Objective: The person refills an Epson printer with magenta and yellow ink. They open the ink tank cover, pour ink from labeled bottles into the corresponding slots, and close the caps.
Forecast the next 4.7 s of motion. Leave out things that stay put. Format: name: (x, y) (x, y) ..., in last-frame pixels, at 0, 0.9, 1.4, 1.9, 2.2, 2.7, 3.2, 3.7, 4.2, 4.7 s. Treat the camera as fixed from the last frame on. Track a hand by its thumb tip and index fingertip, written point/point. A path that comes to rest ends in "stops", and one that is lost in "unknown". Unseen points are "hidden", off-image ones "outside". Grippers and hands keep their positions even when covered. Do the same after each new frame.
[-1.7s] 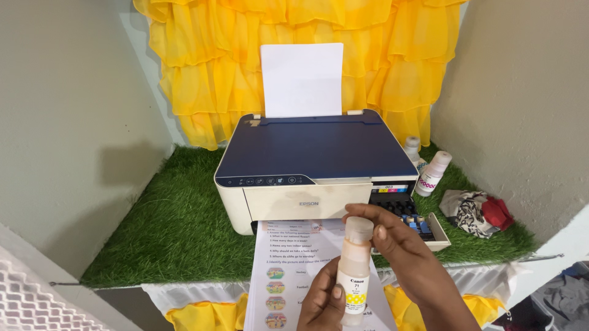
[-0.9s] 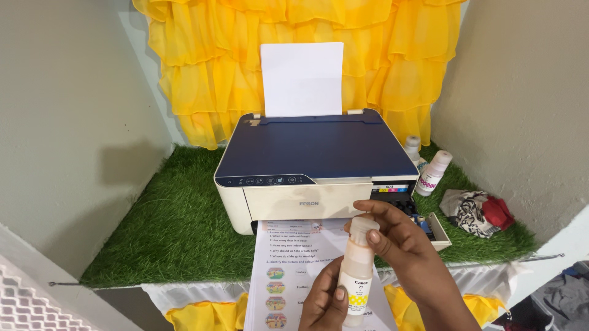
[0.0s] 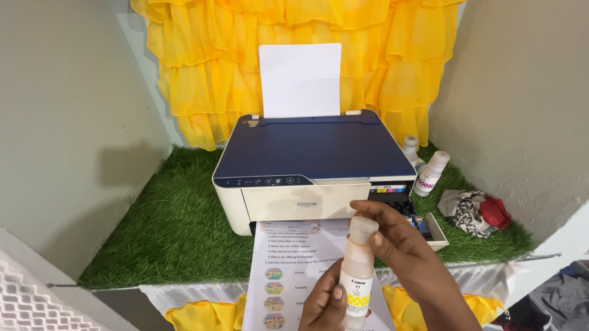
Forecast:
yellow ink bottle: (356, 280) (367, 283) (369, 284) (370, 285) (376, 288) (386, 290) (417, 301) outside (473, 310) (455, 267)
translucent bottle cap: (363, 229) (375, 233) (377, 233) (378, 234) (385, 234) (397, 233) (441, 245) (500, 277) (496, 267) (480, 230)
left hand: (340, 285)/(349, 260) (345, 287)/(359, 266) (347, 288)/(362, 266) (348, 289)/(362, 267) (352, 290)/(369, 270) (368, 298)/(382, 272) (403, 313)/(402, 282) outside/(457, 309) (470, 318)/(458, 291) (455, 275)/(444, 258)
right hand: (370, 234)/(355, 210) (384, 233)/(366, 216) (387, 231)/(368, 212) (389, 229)/(372, 213) (398, 225)/(379, 211) (417, 227)/(391, 217) (470, 245)/(435, 235) (530, 282)/(495, 266) (503, 268)/(494, 265) (477, 231)/(480, 222)

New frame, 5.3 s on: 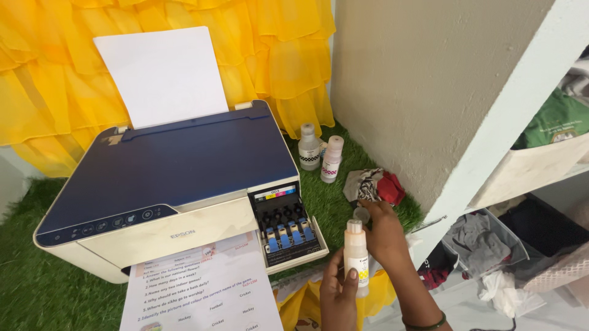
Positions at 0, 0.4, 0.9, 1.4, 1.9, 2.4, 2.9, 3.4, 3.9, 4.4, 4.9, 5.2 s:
yellow ink bottle: (356, 259) (367, 277) (379, 304) (365, 314) (362, 308) (368, 262) (358, 263) (351, 256) (318, 213) (283, 187) (273, 186) (272, 189)
left hand: (355, 269)/(347, 250) (367, 287)/(355, 264) (377, 321)/(365, 286) outside/(361, 301) outside/(347, 314) outside/(310, 281) (267, 322)/(281, 272) outside/(271, 292) (254, 236)/(266, 202) (271, 202)/(271, 175) stops
right hand: (359, 226)/(362, 200) (393, 248)/(404, 228) (390, 316)/(404, 322) outside/(386, 311) (377, 314)/(378, 290) (393, 264)/(381, 244) (343, 280)/(382, 253) (339, 274)/(370, 243) (321, 234)/(325, 195) (285, 196)/(285, 167) (270, 196)/(273, 145) (263, 198)/(270, 152)

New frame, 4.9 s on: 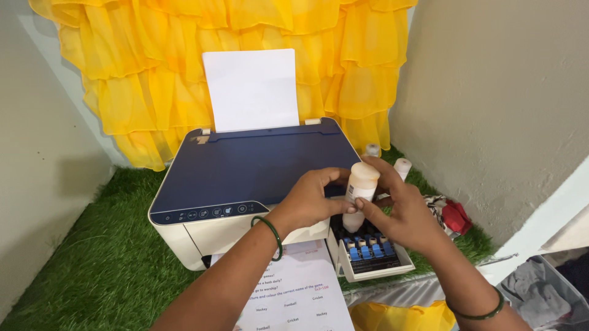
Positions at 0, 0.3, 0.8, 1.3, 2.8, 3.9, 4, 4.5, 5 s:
right hand: (359, 204)/(365, 158) (351, 205)/(362, 164) (368, 185)/(364, 167) (351, 194)/(366, 167) (350, 193)/(367, 168) (354, 193)/(369, 168) (354, 193)/(368, 168) (360, 189)/(367, 169) (357, 194)/(368, 167)

